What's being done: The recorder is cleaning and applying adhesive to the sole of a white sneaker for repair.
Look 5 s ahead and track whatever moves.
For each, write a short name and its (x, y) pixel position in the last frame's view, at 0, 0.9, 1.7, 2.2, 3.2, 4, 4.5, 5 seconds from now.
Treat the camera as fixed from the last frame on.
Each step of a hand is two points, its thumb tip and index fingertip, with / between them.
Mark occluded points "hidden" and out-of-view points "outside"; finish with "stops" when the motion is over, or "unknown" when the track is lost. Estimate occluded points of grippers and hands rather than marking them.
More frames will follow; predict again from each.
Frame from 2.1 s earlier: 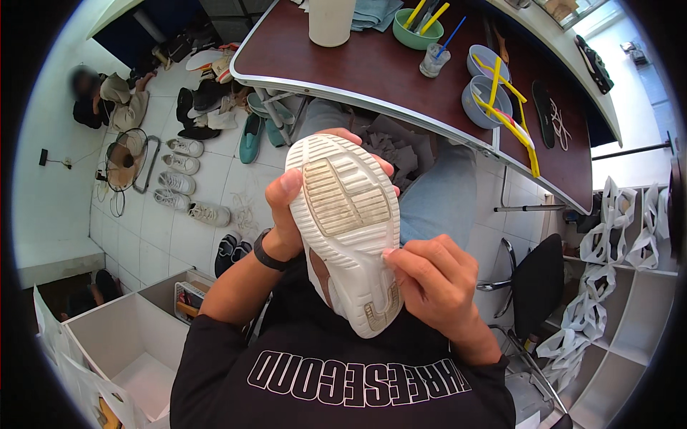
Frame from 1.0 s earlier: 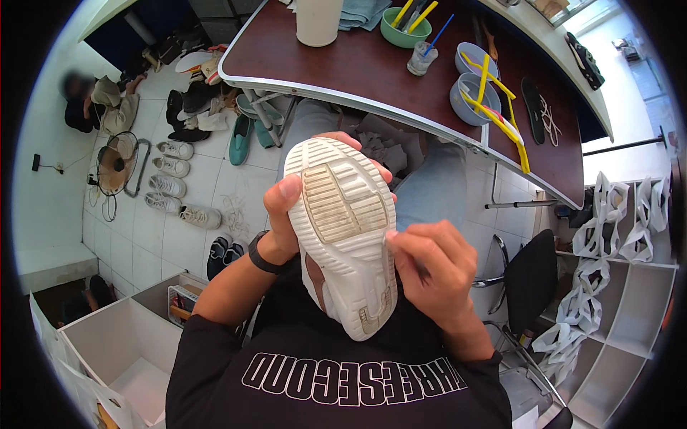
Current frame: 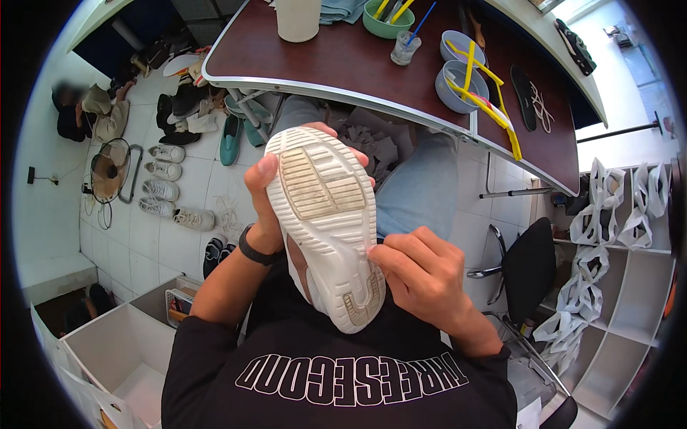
small white cloth: (368, 252) (368, 258) (362, 269) (364, 269) (367, 265) (372, 227) (383, 282) (409, 274)
right hand: (386, 265)/(379, 254) (386, 268)/(378, 260) (373, 273)/(371, 267) (376, 273)/(372, 269) (377, 268)/(377, 265) (378, 235)/(382, 232) (389, 287)/(392, 279) (380, 308)/(372, 299)

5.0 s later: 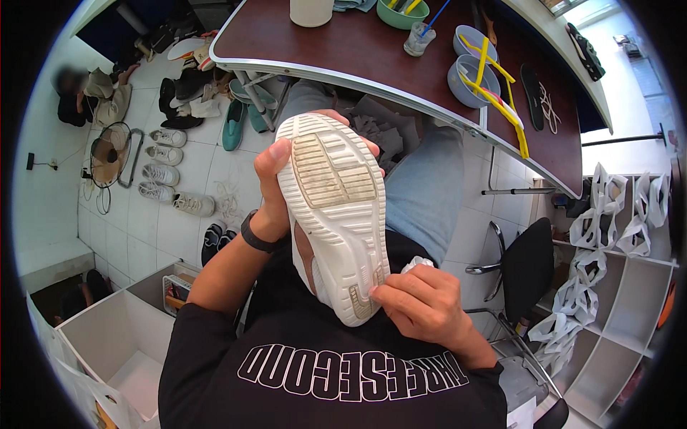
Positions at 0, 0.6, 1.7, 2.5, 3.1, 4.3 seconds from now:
white sneaker: (335, 218) (338, 216) (332, 215) (333, 216) (337, 215) (322, 205)
small white cloth: (416, 265) (417, 263) (359, 248) (356, 253) (353, 254) (410, 185)
left hand: (271, 133)/(348, 121) (278, 125)/(349, 121) (284, 137)/(353, 120) (296, 146)/(356, 124) (301, 143)/(357, 121) (377, 207)/(377, 140)
right hand: (385, 298)/(379, 289) (383, 293)/(376, 284) (363, 250)/(368, 241) (367, 259)/(369, 249) (360, 255)/(366, 249) (418, 147)/(417, 143)

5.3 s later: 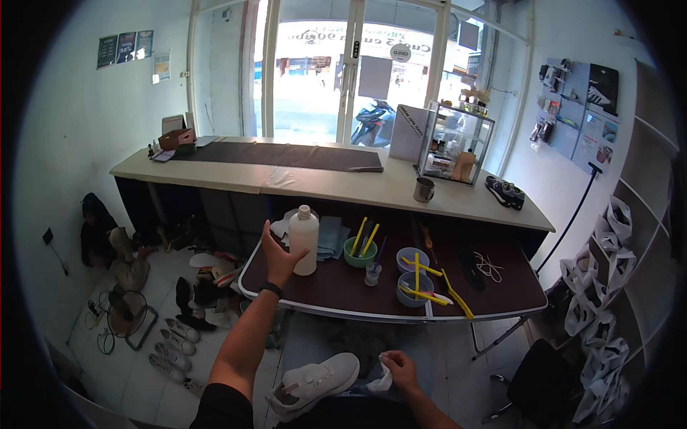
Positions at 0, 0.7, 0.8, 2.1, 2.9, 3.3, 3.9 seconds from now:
white sneaker: (316, 385) (316, 385) (316, 385) (316, 385) (316, 385) (316, 385) (301, 377)
small white cloth: (381, 376) (381, 335) (382, 335) (352, 323) (373, 355) (376, 371) (377, 377)
white plastic bottle: (303, 241) (308, 244) (308, 247) (318, 286) (308, 256) stops
left hand: (304, 248)/(266, 221) (321, 256)/(296, 230) (323, 259)/(297, 232) (316, 307)/(329, 269) (321, 264)/(294, 238) (324, 322)/(306, 286) (321, 381)/(314, 340)
right hand: (382, 358)/(382, 356) (371, 321)/(372, 316) (370, 316)/(372, 311) (359, 296)/(362, 287) (371, 330)/(372, 325) (383, 356)/(383, 353) (368, 372)/(374, 368)

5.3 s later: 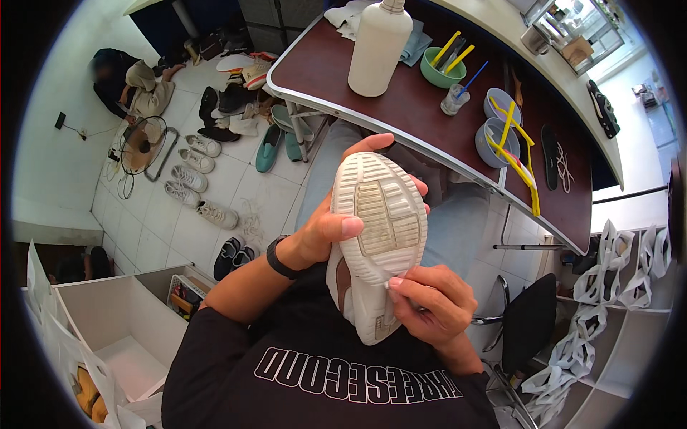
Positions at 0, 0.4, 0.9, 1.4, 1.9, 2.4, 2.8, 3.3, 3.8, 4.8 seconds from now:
white sneaker: (375, 247) (379, 249) (383, 253) stops
left hand: (360, 226)/(389, 137) (372, 221)/(394, 150) (381, 226)/(401, 156) (384, 227)/(404, 156) stops

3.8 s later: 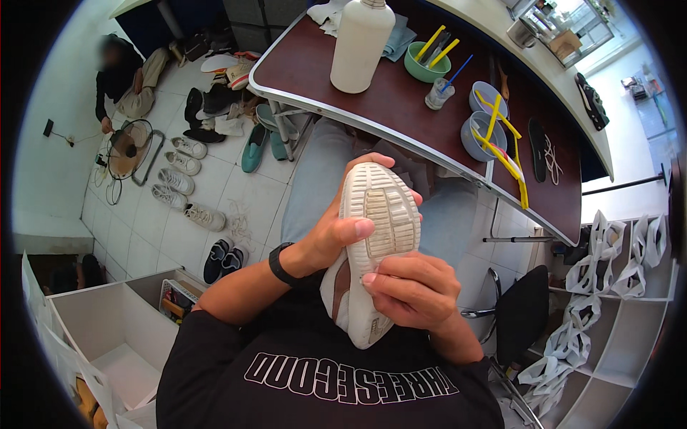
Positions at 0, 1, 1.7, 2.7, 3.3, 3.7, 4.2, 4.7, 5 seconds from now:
left hand: (371, 224)/(389, 160) (375, 224)/(393, 159) (378, 223)/(395, 159) (389, 213)/(385, 161) stops
right hand: (375, 282)/(373, 278) (383, 280)/(380, 274) (381, 279)/(377, 274) (392, 273)/(388, 266) (397, 275)/(392, 266) (397, 269)/(395, 261) (401, 262)/(397, 253) (398, 263)/(395, 257) (395, 261)/(394, 258)

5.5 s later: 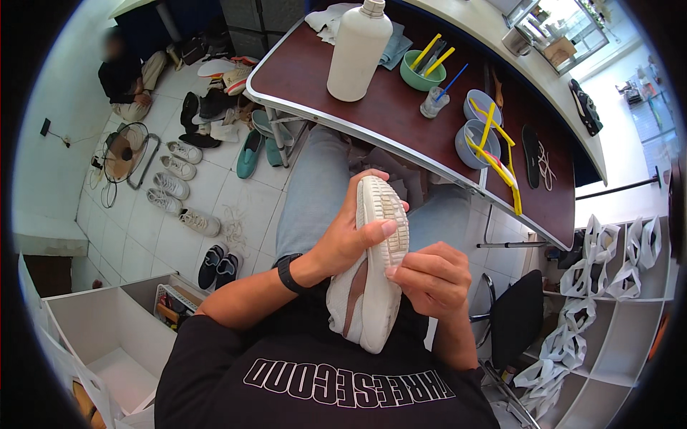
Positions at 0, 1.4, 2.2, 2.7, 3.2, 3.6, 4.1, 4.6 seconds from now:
left hand: (391, 225)/(385, 176) (381, 243)/(385, 169) (390, 248)/(391, 172) stops
right hand: (394, 275)/(392, 271) (384, 279)/(389, 276) (390, 283)/(394, 279) (391, 282)/(393, 278) (389, 280)/(390, 280) (390, 284)/(391, 283) (386, 285)/(386, 284) (390, 280)/(391, 278)

